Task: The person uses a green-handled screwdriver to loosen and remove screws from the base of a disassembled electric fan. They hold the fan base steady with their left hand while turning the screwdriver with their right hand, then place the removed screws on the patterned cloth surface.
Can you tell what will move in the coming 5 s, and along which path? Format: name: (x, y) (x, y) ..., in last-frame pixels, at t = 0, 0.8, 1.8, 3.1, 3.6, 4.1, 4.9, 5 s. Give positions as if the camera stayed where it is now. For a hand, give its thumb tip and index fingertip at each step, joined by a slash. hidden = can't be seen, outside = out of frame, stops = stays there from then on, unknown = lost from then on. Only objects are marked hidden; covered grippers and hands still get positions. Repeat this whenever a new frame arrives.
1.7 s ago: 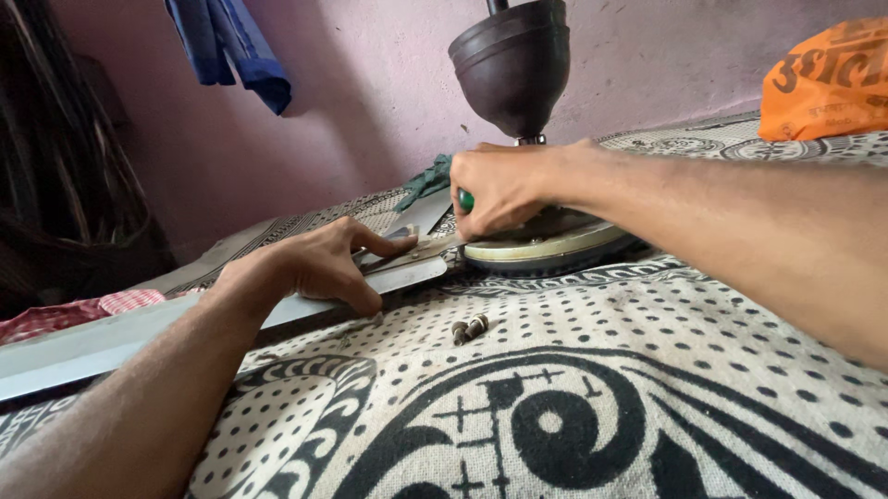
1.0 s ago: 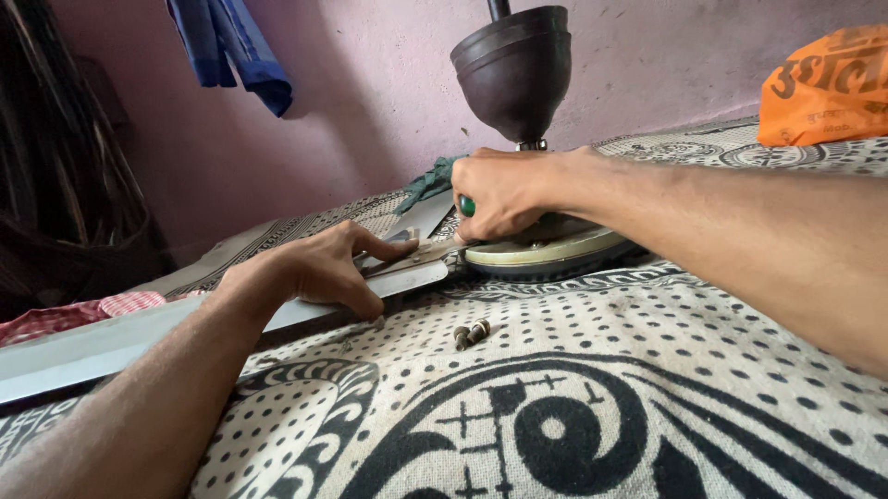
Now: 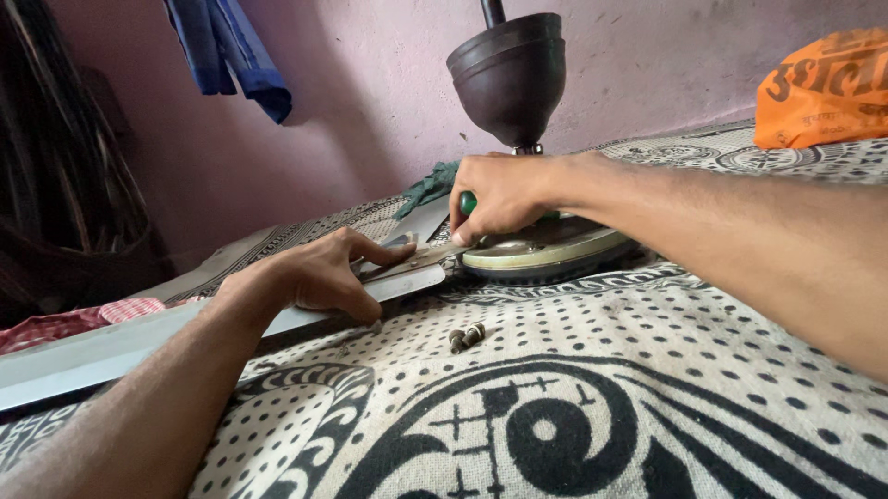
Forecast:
green-handled screwdriver: (468, 204) (466, 206) (466, 211) (467, 208) (462, 214) (459, 220) (457, 220) (462, 212)
right hand: (461, 246)/(457, 234) (461, 247)/(460, 234) (470, 247)/(476, 238) (466, 248)/(463, 235) (461, 247)/(471, 225) (466, 248)/(504, 237) (464, 242)/(486, 229) (458, 252)/(470, 238)

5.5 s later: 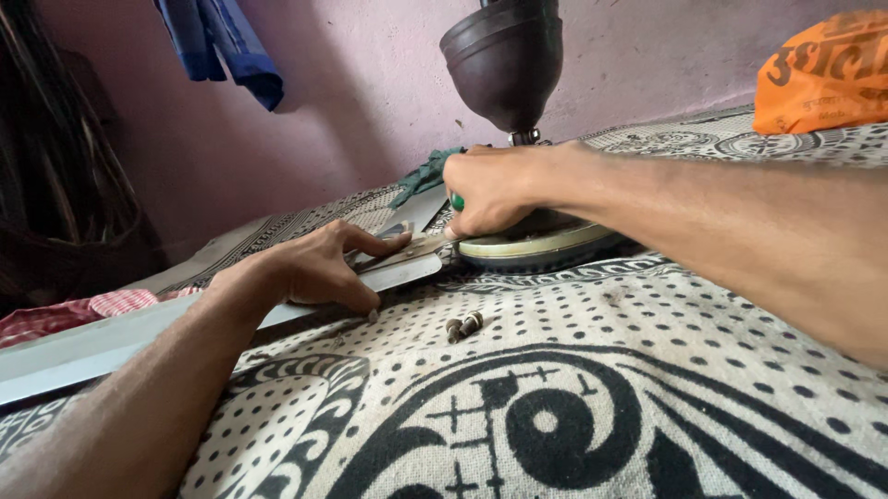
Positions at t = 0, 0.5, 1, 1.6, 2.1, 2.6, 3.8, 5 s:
green-handled screwdriver: (457, 202) (458, 207) (464, 195) (455, 201) (452, 202) (462, 195) (467, 147) (461, 132)
right hand: (459, 233)/(476, 214) (467, 226)/(490, 218) (468, 233)/(446, 216) (490, 223)/(454, 218) (489, 223)/(453, 217) (476, 230)/(453, 216) (404, 94)/(401, 76) (427, 98)/(462, 54)

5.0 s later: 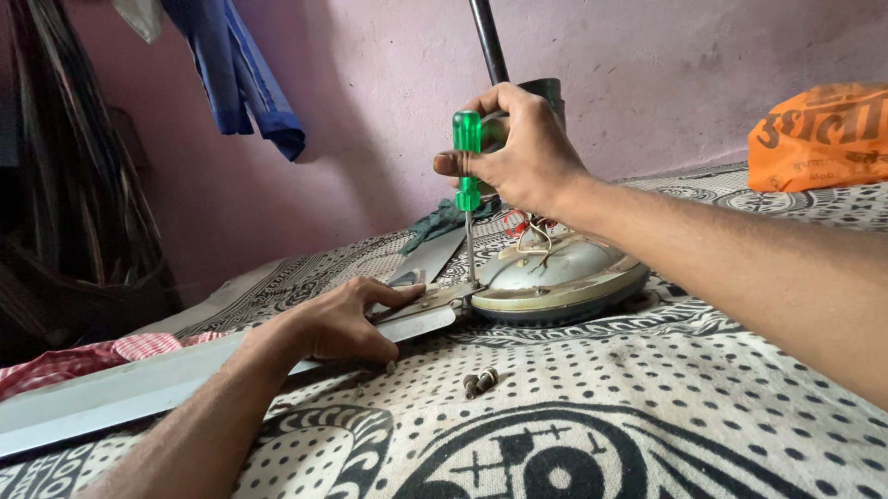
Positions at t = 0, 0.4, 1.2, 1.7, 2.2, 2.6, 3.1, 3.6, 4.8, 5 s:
green-handled screwdriver: (469, 191) (472, 190) (465, 195) (466, 195) (453, 196) (460, 195) (457, 198) (450, 195) (454, 194) (460, 193)
right hand: (439, 164)/(469, 124) (440, 164)/(477, 125) (442, 140)/(437, 106) (442, 154)/(446, 120) (436, 150)/(416, 123) (423, 150)/(432, 135) (435, 147)/(421, 122) (422, 145)/(425, 118) (430, 136)/(419, 132) (478, 160)/(429, 126)

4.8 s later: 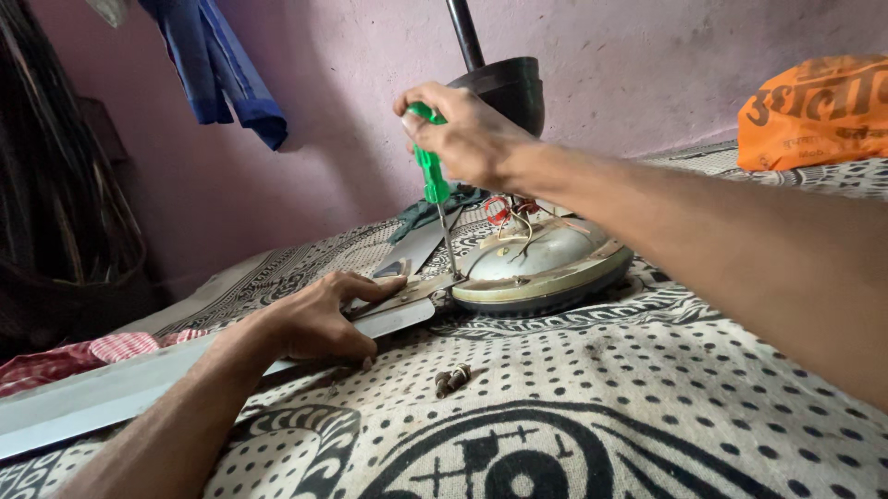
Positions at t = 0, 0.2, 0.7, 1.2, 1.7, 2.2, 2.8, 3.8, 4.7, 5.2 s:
right hand: (406, 123)/(395, 119) (458, 147)/(405, 113) (393, 148)/(420, 120) (425, 126)/(388, 109) (416, 123)/(424, 107) (452, 156)/(406, 110) (399, 164)/(397, 117) (421, 138)/(394, 111) (436, 129)/(404, 102) (433, 140)/(393, 113)

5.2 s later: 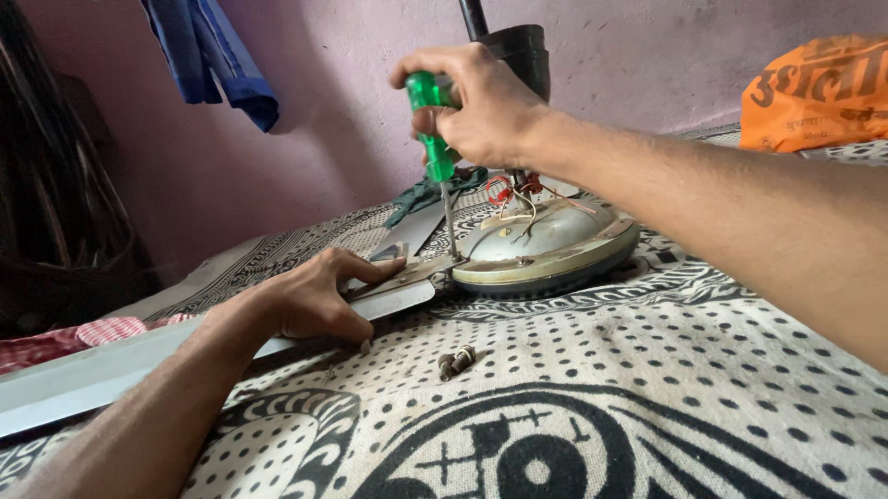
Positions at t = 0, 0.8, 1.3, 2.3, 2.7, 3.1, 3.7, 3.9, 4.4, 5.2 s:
right hand: (433, 115)/(390, 85) (409, 120)/(407, 83) (429, 111)/(402, 81) (391, 121)/(391, 83) (391, 135)/(409, 75) (438, 125)/(400, 78) (382, 140)/(392, 80) (401, 131)/(401, 88) (402, 124)/(414, 81) (402, 116)/(418, 75)

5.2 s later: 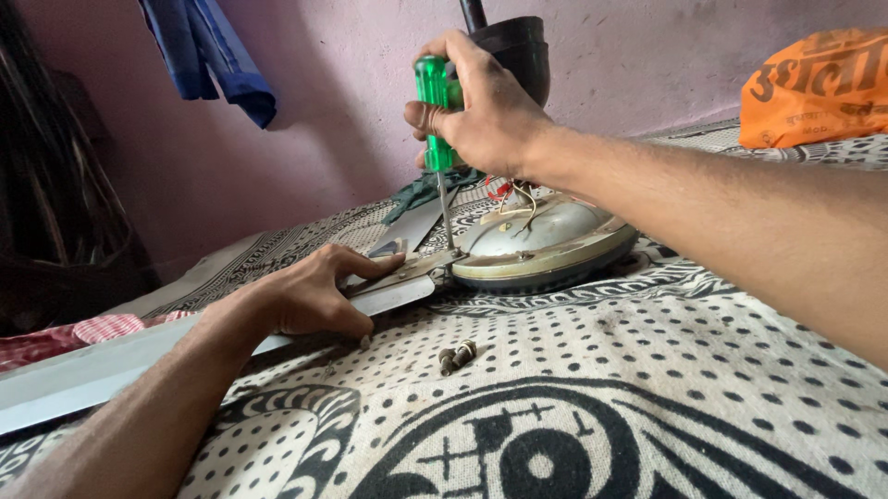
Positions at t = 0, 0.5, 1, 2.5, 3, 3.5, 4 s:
right hand: (402, 109)/(418, 68) (404, 124)/(402, 72) (398, 125)/(391, 82) (408, 108)/(402, 87) (454, 143)/(402, 76) (417, 132)/(394, 81) (404, 132)/(418, 75)

